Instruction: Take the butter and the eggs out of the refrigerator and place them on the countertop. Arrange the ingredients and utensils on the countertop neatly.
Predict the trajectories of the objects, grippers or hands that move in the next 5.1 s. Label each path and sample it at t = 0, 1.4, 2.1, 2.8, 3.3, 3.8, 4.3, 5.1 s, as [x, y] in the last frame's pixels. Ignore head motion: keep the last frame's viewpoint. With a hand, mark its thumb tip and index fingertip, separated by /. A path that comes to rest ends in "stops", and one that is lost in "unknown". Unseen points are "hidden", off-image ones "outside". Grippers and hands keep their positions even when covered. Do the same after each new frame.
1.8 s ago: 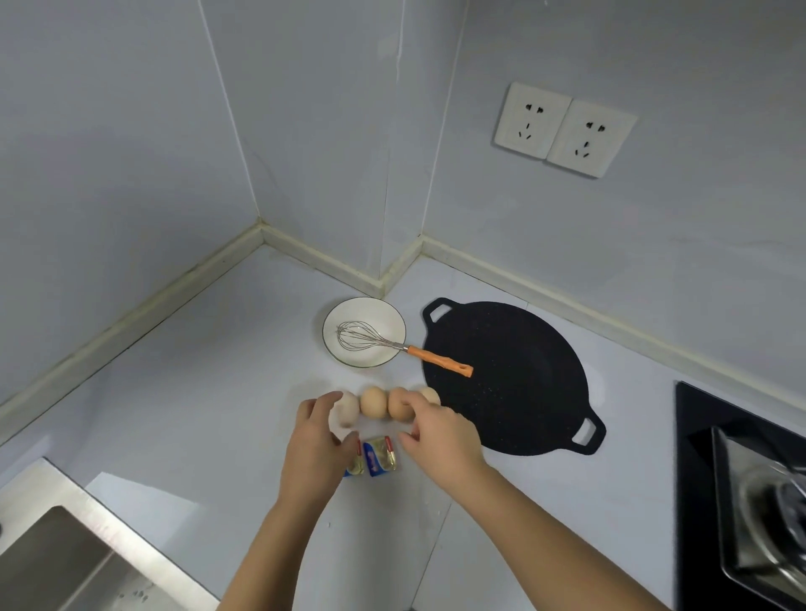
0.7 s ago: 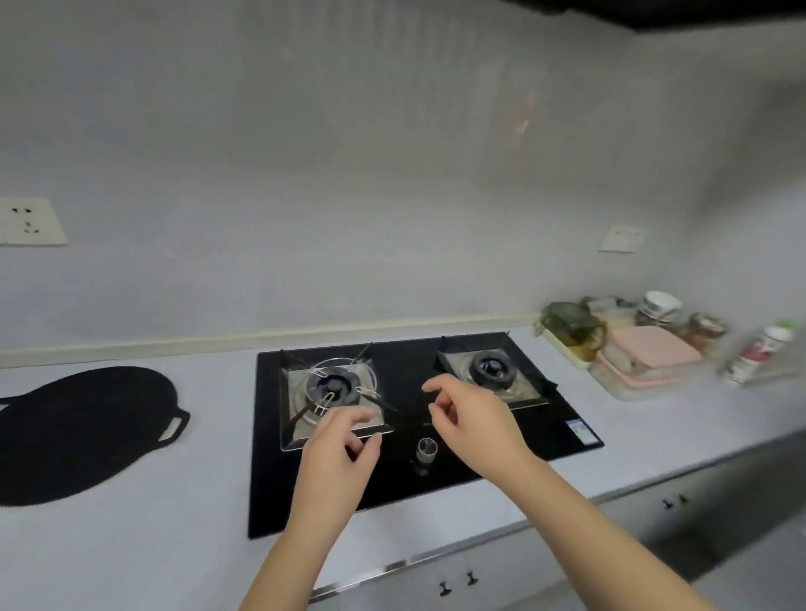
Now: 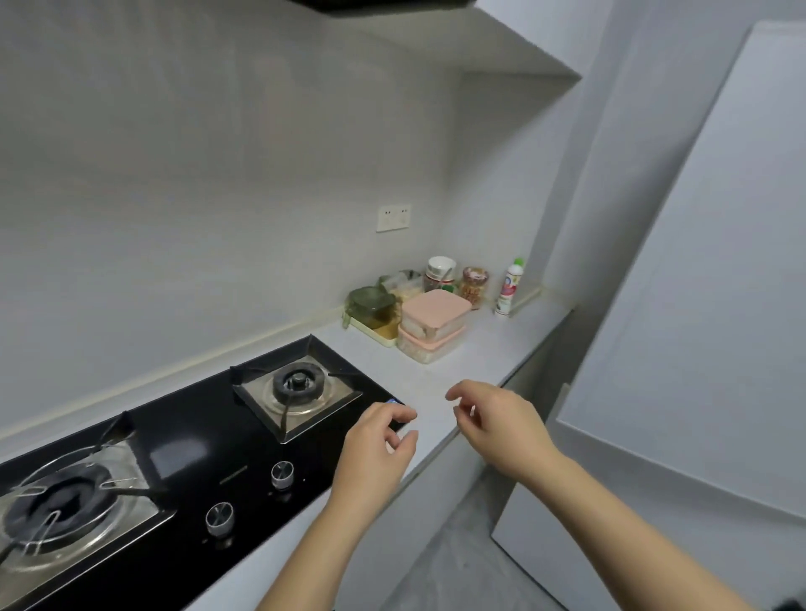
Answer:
white refrigerator door: [712, 290] [744, 234] [736, 235] [732, 229] [725, 231] [663, 287] [663, 287] hidden
left hand: [413, 435]/[419, 420] [610, 317]/[607, 324] [608, 301]/[614, 306] [609, 292]/[614, 298] [607, 302]/[607, 302] [523, 316]/[528, 311] [464, 387]/[470, 379] outside
right hand: [458, 404]/[444, 394] [623, 273]/[633, 280] [628, 257]/[634, 268] [630, 246]/[632, 255] [620, 254]/[629, 258] [549, 305]/[544, 303] [499, 355]/[493, 353] [204, 607]/outside

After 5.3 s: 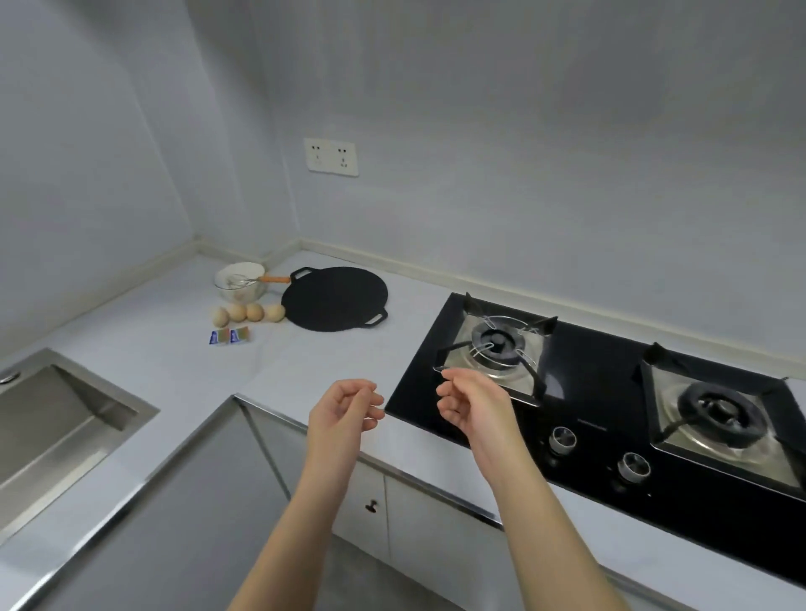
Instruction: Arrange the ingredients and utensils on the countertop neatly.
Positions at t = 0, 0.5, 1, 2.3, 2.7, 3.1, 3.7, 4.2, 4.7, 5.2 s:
black round griddle pan: [335, 299] [335, 299] [335, 299] [323, 290] [317, 285] stops
brown egg: [254, 312] [254, 312] [254, 312] [254, 312] [254, 312] [254, 312] [254, 312] [254, 308] [255, 311] [304, 309]
brown egg: [275, 312] [275, 312] [275, 312] [275, 312] [275, 312] [275, 312] [275, 312] [277, 312] [278, 319] [338, 314]
left hand: [364, 391]/[375, 389] [307, 339]/[312, 335] [314, 306]/[317, 306] [328, 316]/[329, 304] [326, 311]/[327, 298] [327, 309]/[326, 296] [271, 324]/[273, 307] [244, 346]/[253, 313] [243, 340]/[250, 321] [305, 312]/[311, 297]
right hand: [452, 383]/[439, 377] [371, 321]/[359, 317] [359, 292]/[350, 288] [366, 299]/[366, 295] [361, 291]/[363, 287] [359, 287]/[362, 285] [318, 309]/[315, 300] [275, 316]/[270, 302] [272, 322]/[271, 308] [329, 319]/[333, 307]

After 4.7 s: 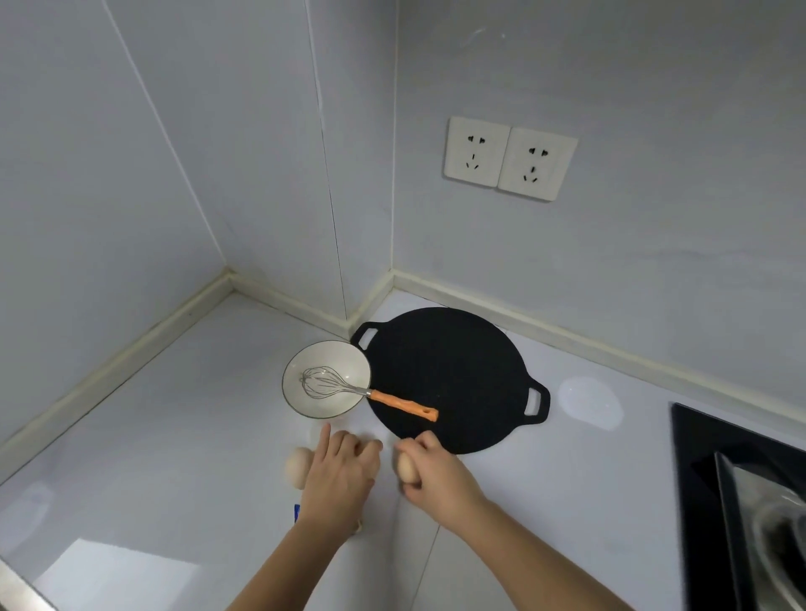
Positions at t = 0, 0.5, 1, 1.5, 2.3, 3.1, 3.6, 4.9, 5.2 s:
brown egg: [365, 451] [468, 472] [576, 448] [612, 402] [641, 391] [643, 386] [642, 384] [635, 382] [635, 382]
brown egg: [407, 466] [524, 474] [630, 448] [666, 408] [662, 395] stops
left hand: [353, 517]/[363, 478] [474, 480]/[479, 445] [579, 460]/[587, 424] [622, 416]/[613, 385] [646, 400]/[645, 379] [646, 390]/[652, 370] [643, 390]/[642, 378] [438, 471]/[435, 458] [334, 482]/[331, 474]
right hand: [401, 480]/[394, 445] [516, 492]/[515, 462] [624, 461]/[622, 430] [662, 414]/[661, 390] [663, 399]/[662, 383] [665, 397]/[662, 382] [675, 399]/[671, 386] [482, 463]/[476, 450] [385, 471]/[381, 452]

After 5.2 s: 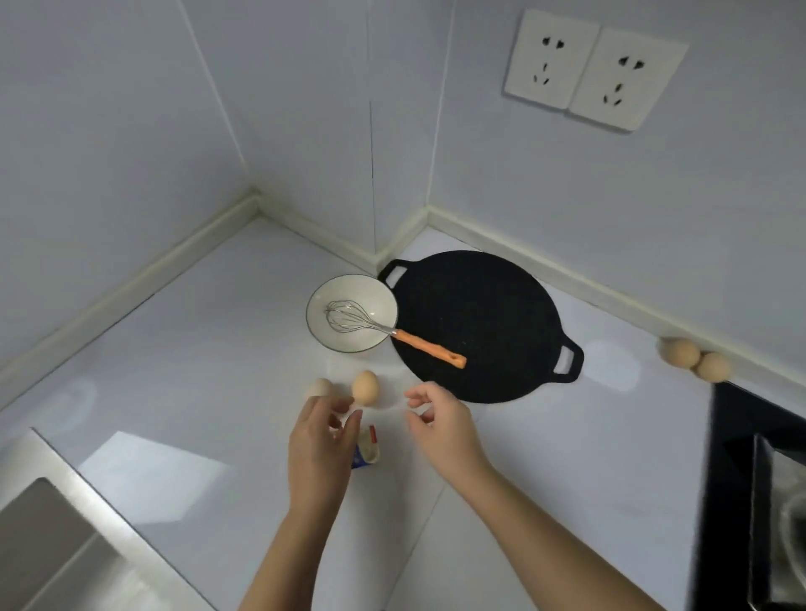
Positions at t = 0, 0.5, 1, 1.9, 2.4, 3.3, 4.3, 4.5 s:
pale egg: [319, 392] [335, 394] [376, 408] [588, 401] [611, 359] [620, 350] [633, 333] [633, 331]
brown egg: [365, 387] [369, 389] [417, 408] [627, 415] [642, 368] [644, 357] [652, 342] [654, 340]
left hand: [355, 415]/[353, 407] [332, 404]/[329, 368] [382, 419]/[379, 383] [601, 414]/[608, 378] [622, 367]/[630, 335] [630, 358]/[634, 329] [634, 339]/[640, 331] [633, 338]/[642, 328]
right hand: [407, 411]/[403, 392] [363, 406]/[354, 364] [406, 422]/[402, 388] [615, 423]/[617, 390] [641, 369]/[642, 343] [658, 360]/[648, 345] [659, 368]/[656, 354] [657, 372]/[657, 353]

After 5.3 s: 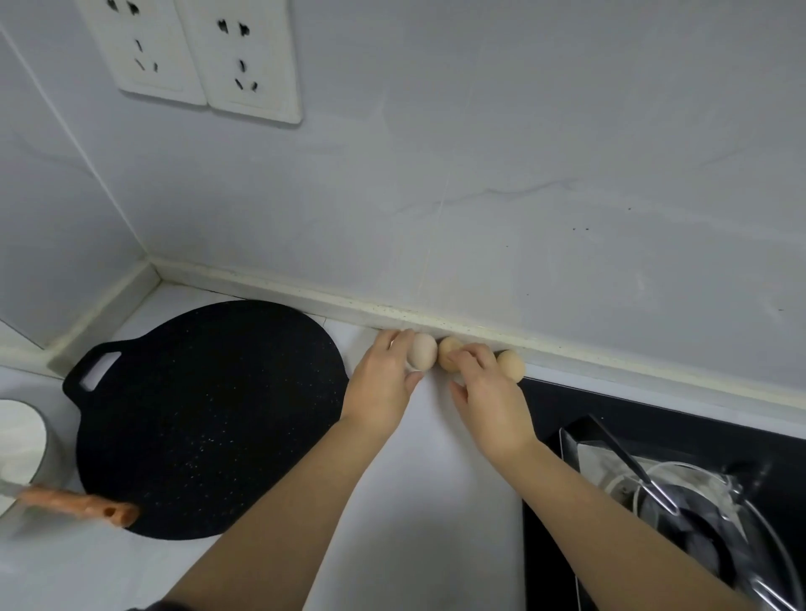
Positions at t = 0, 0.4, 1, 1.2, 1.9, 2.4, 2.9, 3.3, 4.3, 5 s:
small butter packet: outside outside outside outside outside outside [378, 603] [417, 495] [438, 411] [436, 397]
small butter packet: outside outside outside outside outside [421, 596] [442, 573] [463, 493] [480, 419] [487, 408]
left hand: [419, 366]/[411, 326] [355, 452]/[353, 423] outside outside outside outside/[357, 605] outside/[380, 581] [411, 499]/[414, 478] [436, 419]/[437, 397] [436, 407]/[436, 389]
right hand: [460, 380]/[447, 355] [425, 435]/[420, 408] outside outside outside outside/[420, 589] [440, 597]/[440, 561] [463, 508]/[460, 481] [482, 428]/[481, 411] [495, 412]/[490, 400]

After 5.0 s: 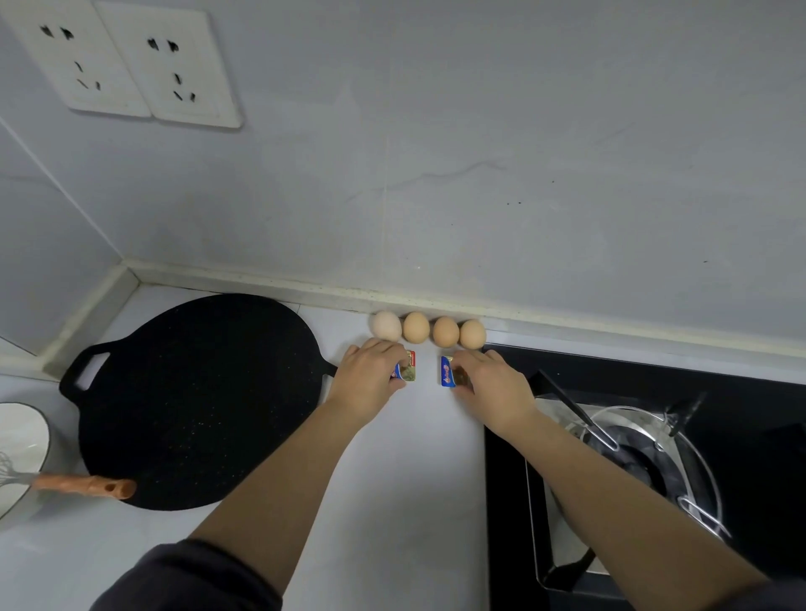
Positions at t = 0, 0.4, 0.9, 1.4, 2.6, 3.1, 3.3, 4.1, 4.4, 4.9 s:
black round griddle pan: [200, 401] [200, 401] [200, 401] [200, 401] [199, 400] [200, 403] [197, 406] [174, 412] stops
white bowl with dark rim: [19, 460] [19, 460] [19, 460] [19, 460] [19, 460] [19, 460] [19, 460] [11, 459] [11, 462] [123, 456]
whisk with orange handle: [34, 480] [34, 480] [34, 480] [34, 480] [34, 480] [34, 480] [34, 480] [33, 475] [32, 480] [158, 484]
left hand: [405, 376]/[405, 360] [393, 383]/[396, 366] [376, 370]/[383, 326] [369, 367]/[397, 321] [209, 498]/[207, 442] [191, 511]/[200, 472] [187, 518]/[187, 470] outside outside [12, 539]/[51, 497]
right hand: [459, 376]/[455, 366] [454, 389]/[453, 371] [422, 430]/[408, 388] [411, 418]/[402, 389] [335, 403]/[335, 383] [342, 404]/[332, 391] [338, 405]/[339, 384] [41, 476]/[58, 451] [34, 470]/[32, 463] [165, 473]/[155, 467]

